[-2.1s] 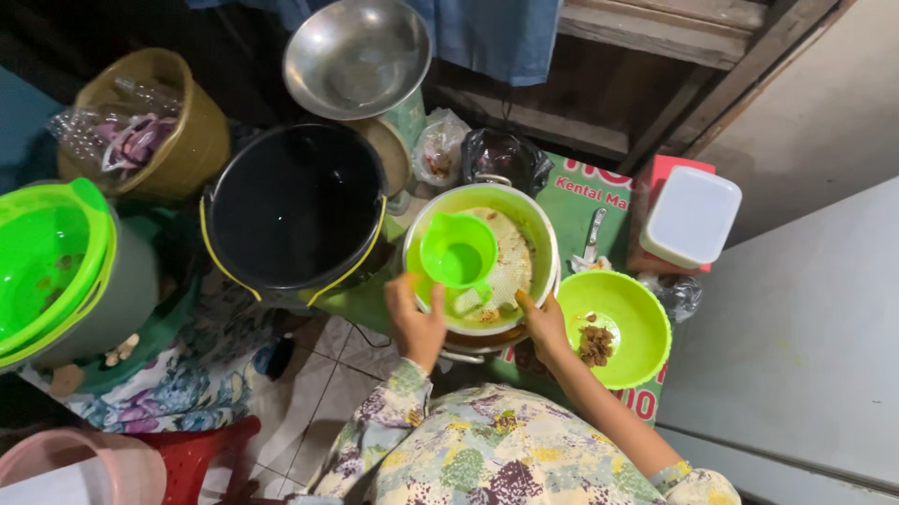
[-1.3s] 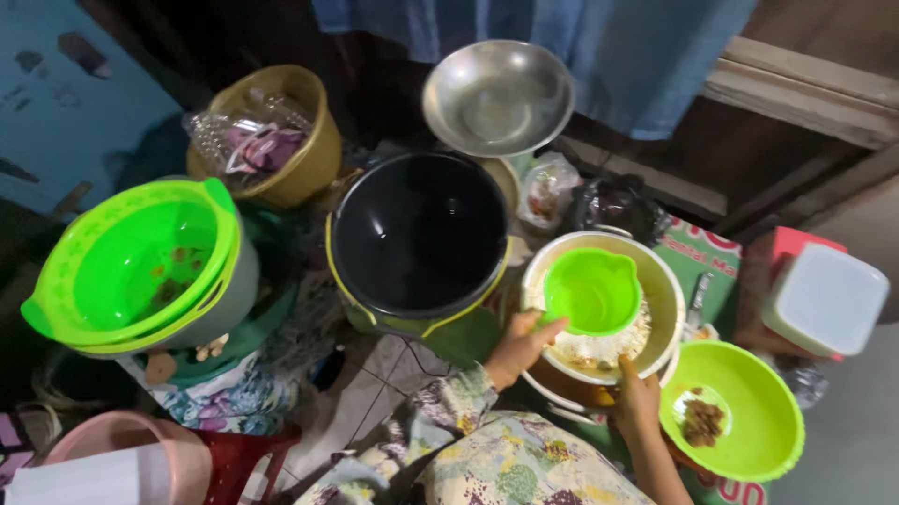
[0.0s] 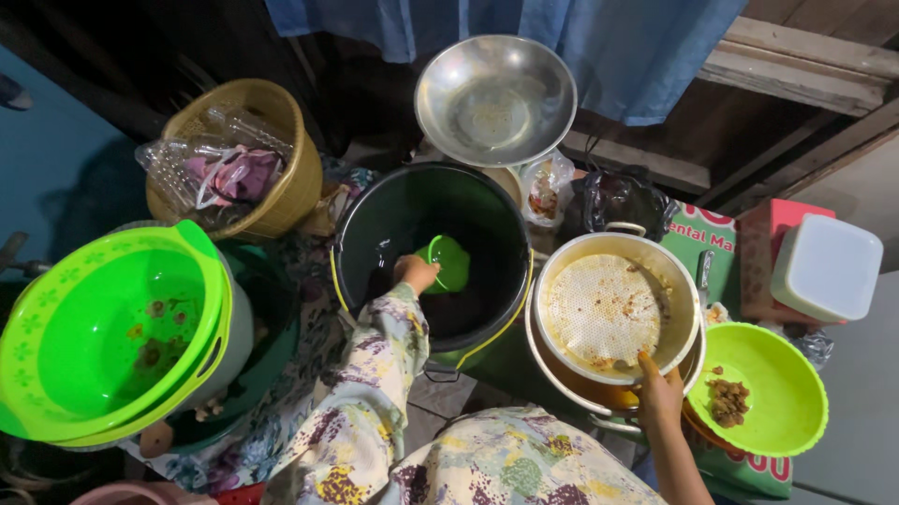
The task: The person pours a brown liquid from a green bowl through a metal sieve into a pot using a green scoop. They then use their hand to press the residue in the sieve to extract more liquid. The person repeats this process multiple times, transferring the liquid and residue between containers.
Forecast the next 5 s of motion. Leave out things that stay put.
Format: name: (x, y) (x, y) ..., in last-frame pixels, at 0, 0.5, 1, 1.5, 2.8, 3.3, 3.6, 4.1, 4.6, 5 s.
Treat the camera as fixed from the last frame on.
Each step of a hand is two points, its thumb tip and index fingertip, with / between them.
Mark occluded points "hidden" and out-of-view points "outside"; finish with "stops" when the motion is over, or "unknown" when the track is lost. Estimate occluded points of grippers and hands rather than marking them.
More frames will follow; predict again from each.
green plastic scoop: (444, 264) (462, 250) (517, 244) (630, 313) (672, 353) (668, 343) (666, 338) (677, 339) (698, 339) (716, 337)
round metal sieve: (617, 307) (610, 305) (576, 299) (559, 289) (542, 287) (534, 282) (535, 282) (540, 284) (552, 287) (549, 284)
left hand: (438, 265)/(420, 269) (434, 255)/(435, 261) (477, 248)/(482, 254) (588, 304)/(592, 307) (658, 344)/(637, 347) (659, 342)/(638, 332) (664, 341)/(643, 328) (679, 351)/(662, 336) (701, 368)/(686, 352) (705, 381)/(695, 364)
right hand: (643, 355)/(648, 350) (638, 354)/(637, 352) (610, 343)/(602, 342) (598, 330)/(592, 321) (567, 332)/(568, 325) (566, 332)/(563, 321) (564, 332)/(562, 320) (575, 333)/(565, 317) (567, 343)/(559, 335) (587, 345)/(572, 327)

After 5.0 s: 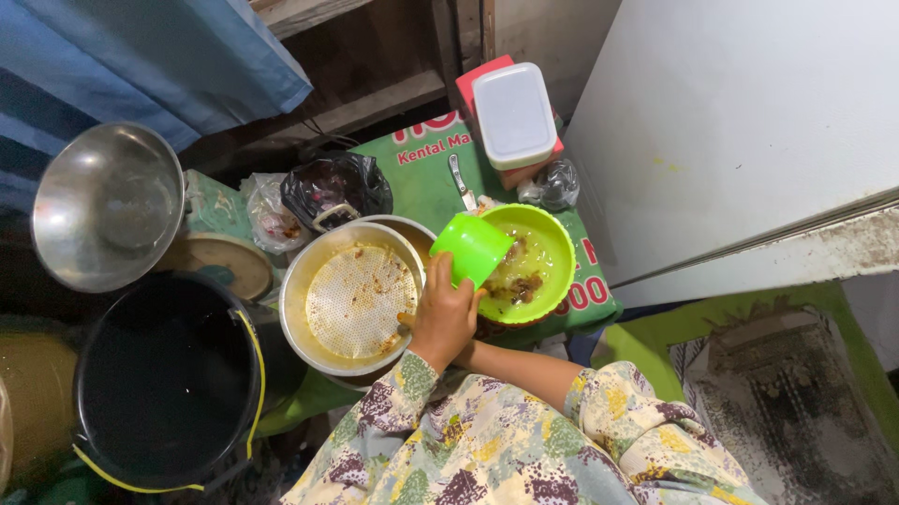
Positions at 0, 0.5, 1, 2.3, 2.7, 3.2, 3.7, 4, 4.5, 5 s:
green plastic scoop: (471, 250) (456, 245) (282, 298) (267, 353) (284, 342) (226, 335) (269, 295) (365, 274) (439, 263) (449, 265)
round metal sieve: (353, 297) (364, 295) (396, 289) (421, 277) (421, 276) (416, 282) (399, 277) (381, 288) (362, 293) (359, 295)
left hand: (481, 295)/(465, 288) (449, 279)/(438, 277) (270, 346)/(281, 341) (280, 367)/(267, 368) (269, 357)/(273, 366) (207, 376)/(217, 374) (234, 349)/(249, 345) (324, 319)/(335, 313) (406, 295)/(404, 292) (426, 291)/(416, 287)
right hand: (422, 318)/(402, 312) (419, 311)/(408, 304) (437, 306)/(439, 309) (463, 293)/(466, 288) (461, 294)/(464, 289) (460, 298)/(463, 290) (443, 292)/(444, 290) (430, 302)/(432, 295) (413, 311)/(418, 285) (405, 314)/(411, 290)

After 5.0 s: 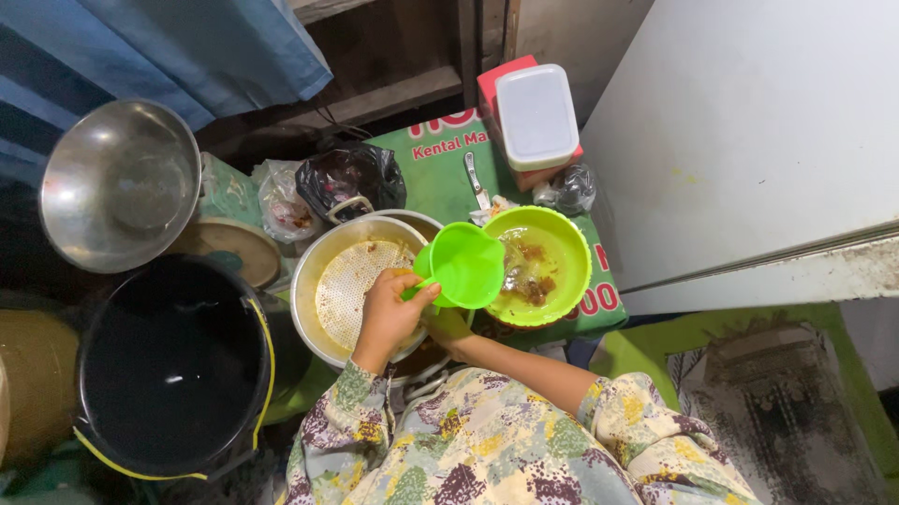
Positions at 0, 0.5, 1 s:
right hand: (410, 311)/(417, 287) (413, 314)/(414, 306) (415, 310)/(410, 309)

